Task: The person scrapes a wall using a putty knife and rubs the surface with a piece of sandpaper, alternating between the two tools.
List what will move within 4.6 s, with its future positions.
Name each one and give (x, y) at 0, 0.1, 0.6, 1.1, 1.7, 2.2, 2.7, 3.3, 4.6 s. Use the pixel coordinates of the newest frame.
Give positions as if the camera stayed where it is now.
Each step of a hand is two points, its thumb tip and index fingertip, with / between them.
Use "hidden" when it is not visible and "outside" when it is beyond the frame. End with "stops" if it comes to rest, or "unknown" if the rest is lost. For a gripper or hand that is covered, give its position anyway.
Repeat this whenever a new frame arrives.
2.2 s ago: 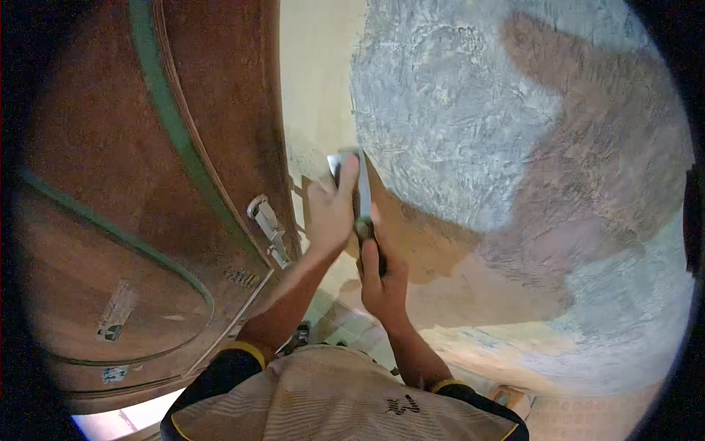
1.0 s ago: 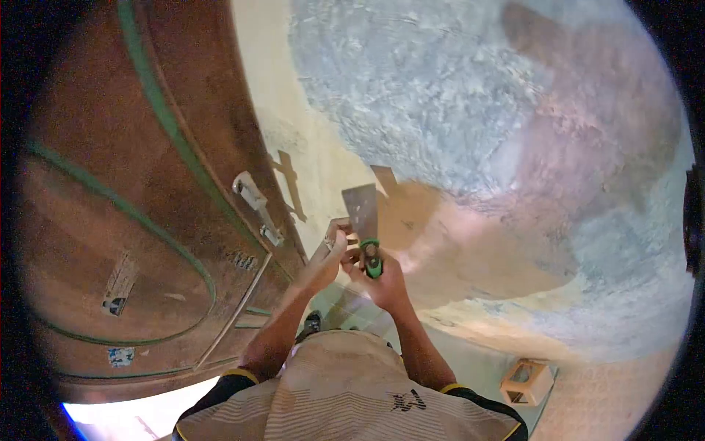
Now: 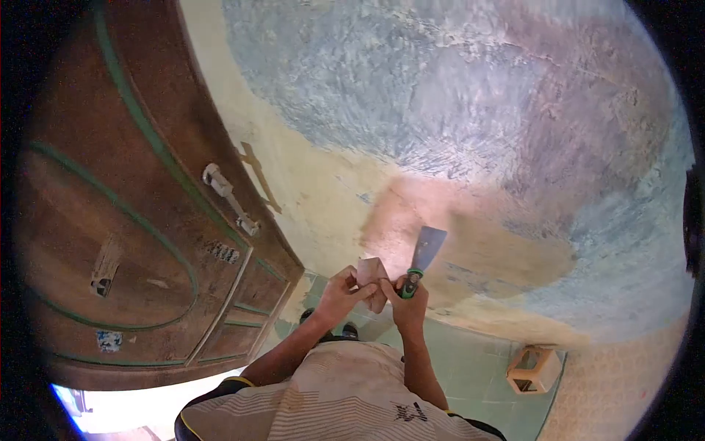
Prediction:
putty knife with green and black handle: (420, 262) (418, 259) (425, 265) (423, 266) (401, 305) (409, 325) (383, 351) (437, 345) (474, 385)
folded piece of sandpaper: (372, 280) (369, 277) (264, 92) (350, 170) (369, 162) (413, 145) (412, 241) (514, 252) (435, 347)
left hand: (372, 285)/(367, 282) (367, 280)/(362, 276) (278, 117)/(274, 105) (328, 169)/(321, 161) (366, 181)/(360, 157) (404, 153)/(416, 143) (400, 246)/(417, 242) (503, 246)/(518, 243) (435, 353)/(430, 350)
right hand: (383, 282)/(397, 290) (382, 282)/(396, 288) (394, 288)/(406, 294) (396, 286)/(406, 296) (395, 330)/(405, 330) (395, 349)/(407, 350) (368, 371)/(378, 366) (430, 368)/(434, 364) (470, 395)/(467, 395)

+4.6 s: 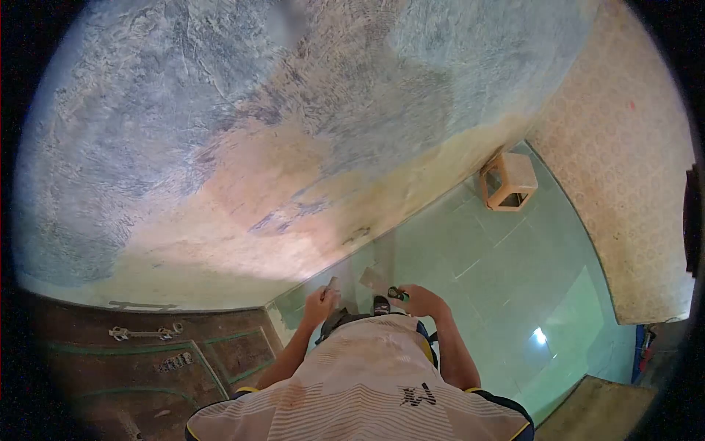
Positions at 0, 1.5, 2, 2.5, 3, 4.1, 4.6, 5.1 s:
putty knife with green and black handle: (387, 288) (220, 301) (237, 244) (236, 185) (229, 193) (194, 215) (189, 215) (176, 228)
folded piece of sandpaper: (329, 287) (211, 312) (219, 257) (216, 203) (206, 212) (181, 230) (176, 229) (166, 240)
left hand: (332, 291)/(330, 291) (208, 304)/(225, 310) (214, 244)/(236, 249) (214, 186)/(237, 198) (199, 193)/(223, 203) (174, 213)/(194, 212) (169, 213)/(189, 216) (156, 227)/(179, 225)
right hand: (388, 302)/(395, 299) (235, 315)/(226, 300) (256, 258)/(247, 233) (256, 191)/(239, 169) (253, 197)/(243, 185) (209, 217)/(197, 203) (204, 219)/(195, 204) (189, 238)/(177, 220)

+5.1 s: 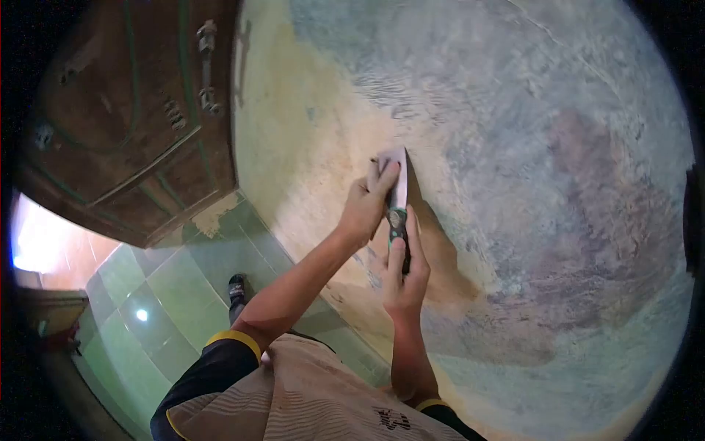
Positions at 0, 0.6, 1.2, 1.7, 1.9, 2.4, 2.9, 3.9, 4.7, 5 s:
putty knife with green and black handle: (398, 205) (306, 220) (298, 128) (296, 128) (298, 137) (284, 109) (284, 162) (394, 271) (419, 244) (427, 256)
folded piece of sandpaper: (373, 173) (286, 200) (278, 114) (281, 112) (284, 120) (270, 91) (279, 132) (257, 177) (286, 5) (292, 20)
left hand: (395, 165)/(394, 196) (297, 193)/(304, 218) (292, 105)/(301, 124) (293, 103)/(298, 126) (297, 106)/(305, 129) (286, 83)/(292, 107) (295, 130)/(296, 150) (272, 175)/(278, 190) outside/(323, 7) (298, 12)/(319, 27)
right hand: (396, 243)/(410, 210) (304, 247)/(311, 228) (292, 157)/(308, 143) (290, 147)/(292, 144) (287, 150)/(298, 145) (282, 123)/(277, 128) (277, 170)/(270, 176) (397, 256)/(392, 260) (436, 235)/(426, 245) (438, 236)/(440, 243)

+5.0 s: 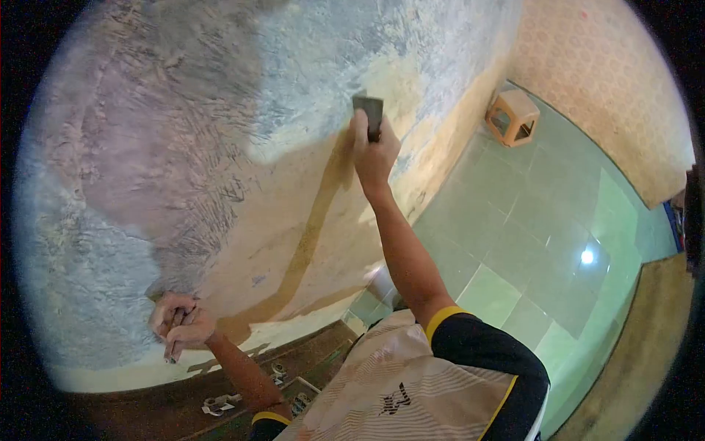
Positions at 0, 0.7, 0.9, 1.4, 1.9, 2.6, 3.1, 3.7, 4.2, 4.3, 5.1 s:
putty knife with green and black handle: (371, 129) (369, 137) (367, 139) (355, 149) (344, 148) (357, 135) (357, 133) (374, 118) (375, 113) (356, 125) (393, 102)
folded piece of sandpaper: (174, 335) (241, 258) (276, 255) (270, 267) (272, 264) (265, 265) (276, 260) (274, 266) (269, 270) (267, 272) (272, 259)
left hand: (164, 333)/(170, 305) (247, 229)/(245, 224) (267, 223)/(266, 219) (267, 225)/(262, 226) (269, 227)/(263, 226) (259, 231)/(260, 231) (272, 226)/(266, 226) (269, 228)/(263, 228) (269, 236)/(264, 232) (266, 236)/(265, 230) (271, 231)/(263, 227)
right hand: (348, 123)/(354, 119) (350, 128)/(354, 132) (345, 133)/(351, 132) (342, 129)/(348, 129) (331, 124)/(341, 129) (342, 109)/(344, 121) (342, 110)/(343, 126) (343, 106)/(352, 114) (352, 100)/(358, 111) (345, 105)/(352, 115) (382, 82)/(386, 91)

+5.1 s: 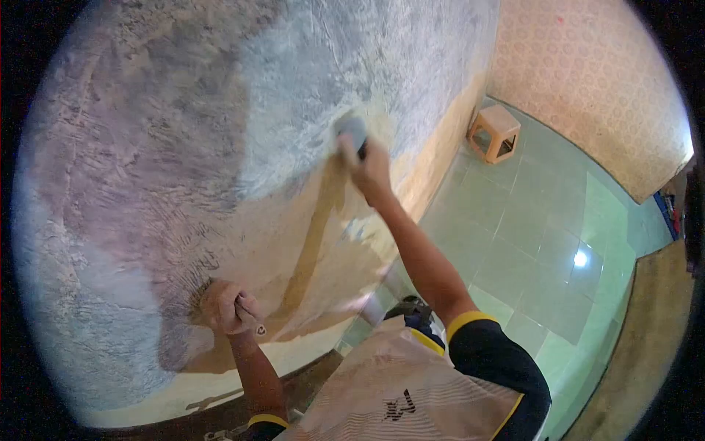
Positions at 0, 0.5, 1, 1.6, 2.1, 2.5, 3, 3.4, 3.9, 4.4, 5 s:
putty knife with green and black handle: (359, 152) (374, 141) (380, 148) (378, 150) (375, 152) (351, 236) (373, 291) (378, 277) (437, 290) (439, 301) (494, 182)
folded piece of sandpaper: (250, 319) (244, 316) (263, 296) (265, 292) (267, 288) (282, 275) (331, 291) (337, 300) (422, 303) (389, 333) (278, 239)
left hand: (247, 295)/(240, 288) (236, 279)/(243, 278) (259, 264)/(258, 260) (257, 256)/(263, 255) (272, 256)/(268, 253) (277, 248)/(272, 247) (345, 280)/(343, 286) (335, 297)/(345, 295) (432, 306)/(422, 303) (391, 337)/(383, 335) (292, 232)/(271, 234)
right hand: (346, 133)/(352, 140) (351, 135)/(361, 132) (361, 135)/(367, 139) (354, 138)/(363, 151) (356, 137)/(365, 150) (335, 233)/(349, 232) (357, 294)/(362, 295) (377, 301)/(385, 289) (436, 314)/(434, 304) (443, 318)/(439, 309) (494, 194)/(498, 195)

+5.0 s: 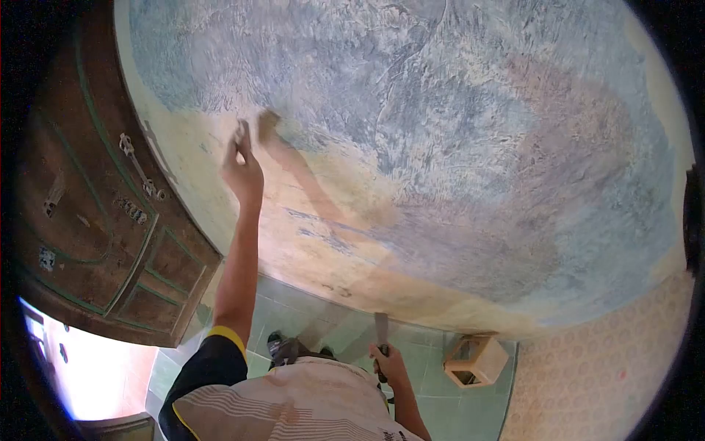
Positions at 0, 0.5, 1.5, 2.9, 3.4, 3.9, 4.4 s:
putty knife with green and black handle: (382, 345) (400, 327) (395, 328) (383, 170) (379, 168) (376, 166) (375, 164)
folded piece of sandpaper: (243, 135) (351, 146) (417, 81) (362, 174) (364, 171) (361, 166) (361, 163)
left hand: (249, 142)/(246, 130) (364, 162)/(347, 136) (418, 97)/(423, 66) (358, 177)/(382, 136) (371, 173)/(379, 131) (369, 170)/(378, 129) (367, 168)/(377, 129)
right hand: (368, 346)/(371, 353) (389, 328)/(394, 338) (388, 331)/(389, 333) (374, 183)/(402, 161) (366, 180)/(399, 163) (361, 178)/(397, 164) (359, 176)/(396, 164)

